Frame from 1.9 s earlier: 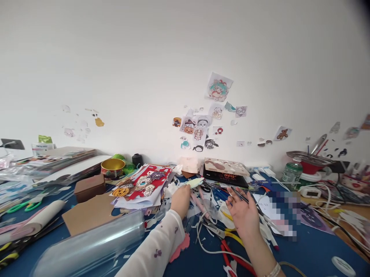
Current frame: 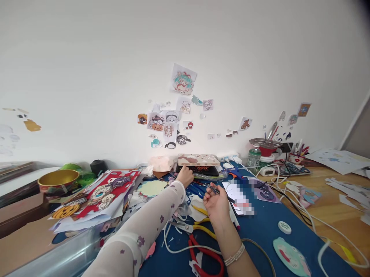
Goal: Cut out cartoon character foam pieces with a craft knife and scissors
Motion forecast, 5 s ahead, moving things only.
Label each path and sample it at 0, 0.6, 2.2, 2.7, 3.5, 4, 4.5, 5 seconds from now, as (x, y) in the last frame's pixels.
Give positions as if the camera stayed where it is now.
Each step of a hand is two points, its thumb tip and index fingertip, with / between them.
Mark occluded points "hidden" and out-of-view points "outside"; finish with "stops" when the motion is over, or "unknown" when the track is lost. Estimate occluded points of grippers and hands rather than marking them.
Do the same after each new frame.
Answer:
teal cartoon character cutout: (291, 256) (291, 256) (282, 252) (196, 246) (152, 239) (158, 240) (154, 237) (152, 239)
black pen-style craft knife: (223, 195) (202, 189) (292, 276) (217, 266) (175, 274) (177, 265) (174, 265) (191, 260)
left hand: (195, 181)/(196, 175) (194, 176)/(194, 171) (163, 227)/(159, 250) (159, 251)/(177, 235) (147, 239)/(162, 218) (160, 256)/(159, 219) (145, 238)/(161, 218) (146, 235)/(159, 228)
right hand: (215, 182)/(210, 182) (199, 184)/(198, 183) (277, 253)/(281, 248) (204, 257)/(204, 236) (161, 247)/(150, 239) (160, 245)/(157, 244) (162, 248)/(156, 244) (167, 236)/(164, 225)

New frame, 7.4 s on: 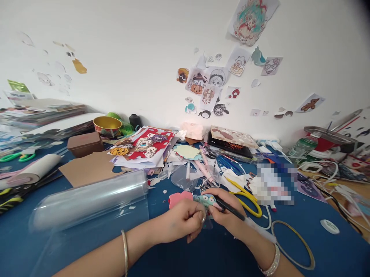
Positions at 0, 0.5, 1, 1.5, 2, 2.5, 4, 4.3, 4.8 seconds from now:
teal cartoon character cutout: (206, 202) (208, 201) (204, 193) (202, 196) (220, 208) (206, 201) (233, 180) (218, 181) (205, 190)
black pen-style craft knife: (240, 215) (242, 207) (230, 215) (221, 228) (253, 199) (234, 226) (273, 205) (258, 204) (230, 223)
small clear plastic cutout: (207, 218) (198, 223) (202, 212) (200, 216) (201, 230) (203, 229) hidden hidden hidden
left hand: (203, 222)/(194, 235) (200, 208)/(190, 234) (199, 203)/(196, 208) (204, 199)/(198, 203) (212, 212)/(206, 222) (217, 217)/(215, 216) (210, 213)/(208, 227) (193, 190)/(199, 187) (196, 191)/(191, 205)
right hand: (211, 207)/(201, 197) (212, 201)/(203, 189) (211, 198)/(202, 185) (209, 201)/(200, 189) (220, 199)/(211, 190) (207, 201)/(205, 198) (249, 169)/(247, 175) (222, 180)/(216, 178) (206, 191)/(203, 196)

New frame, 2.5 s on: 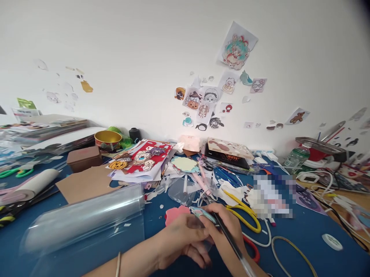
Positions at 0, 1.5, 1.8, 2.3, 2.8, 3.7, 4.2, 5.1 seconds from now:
teal cartoon character cutout: (203, 215) (229, 193) (214, 194) (202, 204) (199, 204) (198, 202) (186, 195) (210, 247)
black pen-style craft knife: (231, 242) (267, 218) (252, 217) (226, 239) (230, 239) (225, 241) (187, 232) (187, 232)
red and yellow scissors: (243, 225) (243, 225) (243, 225) (243, 225) (243, 225) (243, 225) (228, 218) (229, 225)
small clear plastic cutout: (201, 246) hidden hidden hidden (174, 236) (175, 235) (175, 236) (158, 238)
left hand: (214, 232)/(212, 231) (207, 228)/(206, 244) (191, 204)/(197, 201) (193, 205)/(188, 220) (188, 201)/(183, 215) (192, 200)/(188, 213) (185, 190)/(183, 197) (205, 243)/(211, 237)
right hand: (204, 215)/(203, 212) (243, 182)/(242, 187) (218, 193)/(213, 190) (203, 205)/(201, 210) (201, 207)/(198, 213) (201, 208)/(195, 215) (233, 217)/(225, 200) (257, 246)/(234, 213)

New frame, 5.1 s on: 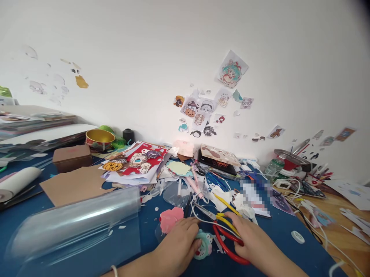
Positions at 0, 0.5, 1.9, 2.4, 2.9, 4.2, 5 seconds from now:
teal cartoon character cutout: (203, 245) (202, 239) (178, 189) (186, 198) (190, 202) (183, 195) (183, 198)
red and yellow scissors: (220, 224) (216, 229) hidden (210, 211) (212, 211) (212, 208) (215, 211)
left hand: (199, 242)/(203, 236) (197, 237)/(198, 242) (175, 186)/(180, 188) (192, 205)/(191, 194) (192, 209)/(180, 183) (185, 205)/(183, 189) (184, 207)/(184, 193)
right hand: (242, 243)/(223, 215) (224, 230)/(228, 241) unknown

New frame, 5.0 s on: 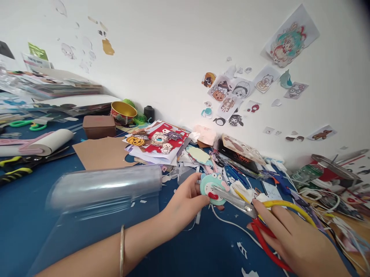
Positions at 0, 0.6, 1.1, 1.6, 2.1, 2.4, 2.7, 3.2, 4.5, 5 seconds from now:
teal cartoon character cutout: (214, 189) (213, 188) (214, 188) (212, 189) (212, 190) (213, 187) (214, 188) (208, 185) (208, 192) (204, 191)
red and yellow scissors: (251, 212) (252, 218) (254, 214) (252, 215) (249, 218) (250, 214) (249, 214) (252, 216) (257, 228) (257, 228)
left hand: (217, 200)/(214, 183) (215, 198)/(216, 182) (217, 198)/(219, 183) (214, 199)/(215, 186) (213, 201)/(215, 187) (217, 199)/(218, 185) (215, 199)/(219, 184) (210, 182)/(208, 181) (211, 196)/(216, 193) (207, 194)/(209, 196)
right hand: (265, 223)/(253, 204) (252, 232)/(249, 208) (263, 228)/(255, 207) (263, 227)/(252, 209) (259, 234)/(251, 213) (253, 230)/(249, 204) (254, 229)/(250, 208) (249, 228)/(250, 215) (215, 198)/(210, 198) (211, 198)/(209, 204)

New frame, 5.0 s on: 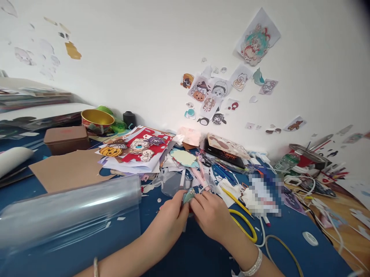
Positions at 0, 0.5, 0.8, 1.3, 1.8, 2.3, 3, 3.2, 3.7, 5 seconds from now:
left hand: (190, 200)/(193, 202) (193, 204)/(194, 205) (193, 206)/(195, 208) (190, 202)/(184, 206) (189, 198)/(185, 205) (189, 204)/(186, 206) (186, 209)/(185, 212) (186, 210)/(185, 214) (189, 203)/(185, 207) (189, 198)/(186, 203)

